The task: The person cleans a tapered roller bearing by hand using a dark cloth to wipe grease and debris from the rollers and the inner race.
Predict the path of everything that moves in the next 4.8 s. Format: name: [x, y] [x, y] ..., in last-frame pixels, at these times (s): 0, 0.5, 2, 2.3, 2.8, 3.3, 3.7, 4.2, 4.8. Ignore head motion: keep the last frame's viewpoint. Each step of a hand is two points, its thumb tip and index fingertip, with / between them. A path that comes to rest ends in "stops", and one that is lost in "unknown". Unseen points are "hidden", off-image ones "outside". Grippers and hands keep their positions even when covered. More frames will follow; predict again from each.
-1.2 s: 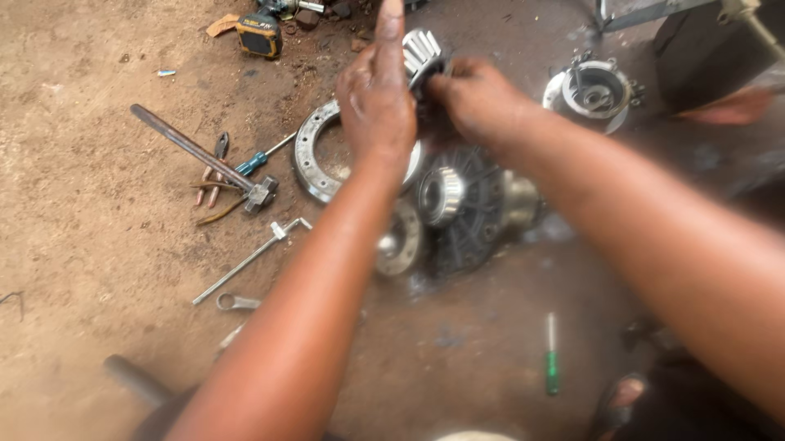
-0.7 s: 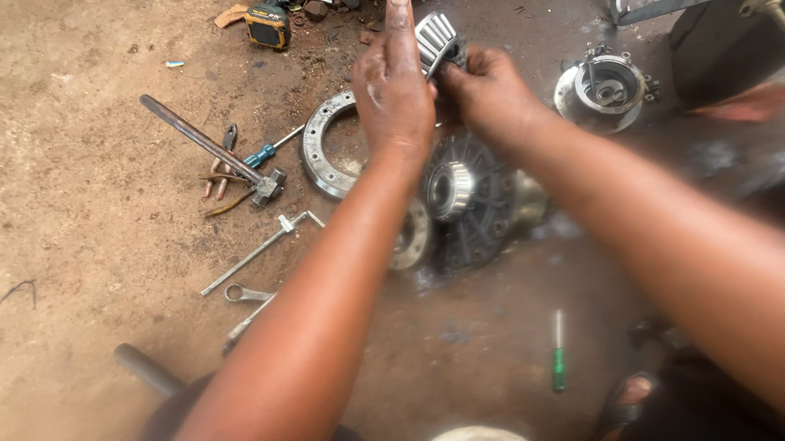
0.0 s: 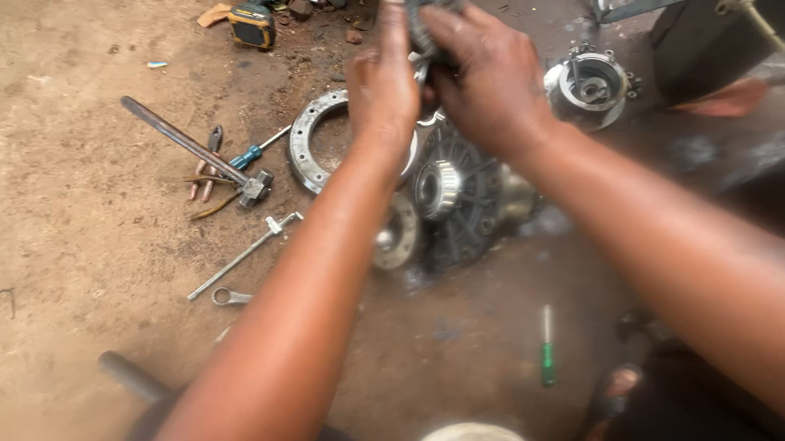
tapered roller bearing: [420, 61] [411, 59] [418, 42] [411, 52] [422, 68] [420, 72] [433, 47] [442, 36] [423, 76]
dark cleaning cloth: [429, 22] [414, 21] [442, 49] [423, 22] [422, 27] [421, 23] [451, 25] [461, 24] [436, 21]
left hand: outside/[433, 58] outside/[418, 44] [374, 9]/[412, 78] [371, 9]/[410, 84] outside/[428, 40] [371, 4]/[422, 56] outside/[432, 59] outside/[443, 51] [402, 14]/[425, 74]
right hand: [452, 59]/[440, 17] [440, 65]/[427, 27] [426, 69]/[424, 65] [425, 73]/[416, 43] [448, 74]/[438, 29] [446, 85]/[437, 40] [434, 62]/[430, 46] [431, 48]/[425, 30] [447, 84]/[446, 49]

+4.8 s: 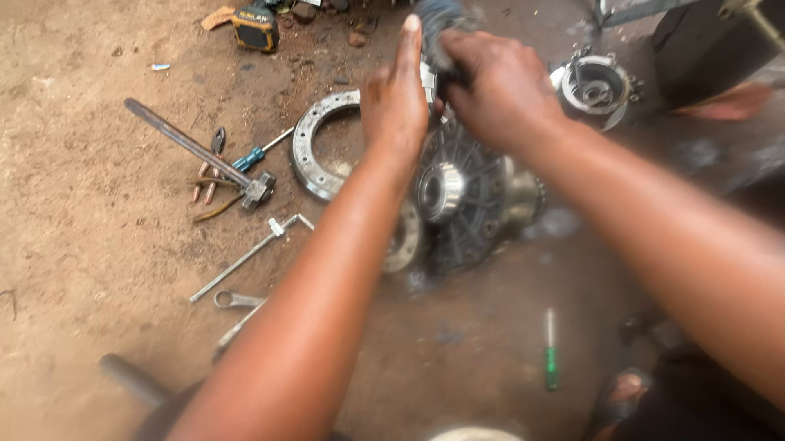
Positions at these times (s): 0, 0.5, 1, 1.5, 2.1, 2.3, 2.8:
tapered roller bearing: [428, 81] [425, 90] [430, 98] [403, 71] [392, 74] [410, 57] [432, 64]
dark cleaning cloth: [442, 27] [435, 41] [437, 47] [450, 37] [418, 55] [466, 26] [477, 31]
left hand: [408, 20]/[430, 79] [399, 37]/[425, 92] [403, 44]/[440, 102] [342, 21]/[382, 47] [350, 13]/[407, 33] outside/[422, 9] outside/[451, 6]
right hand: [451, 89]/[451, 54] [436, 93]/[441, 44] [449, 108]/[443, 62] [431, 81]/[446, 61] [415, 28]/[413, 47] [452, 2]/outside [460, 19]/[463, 11]

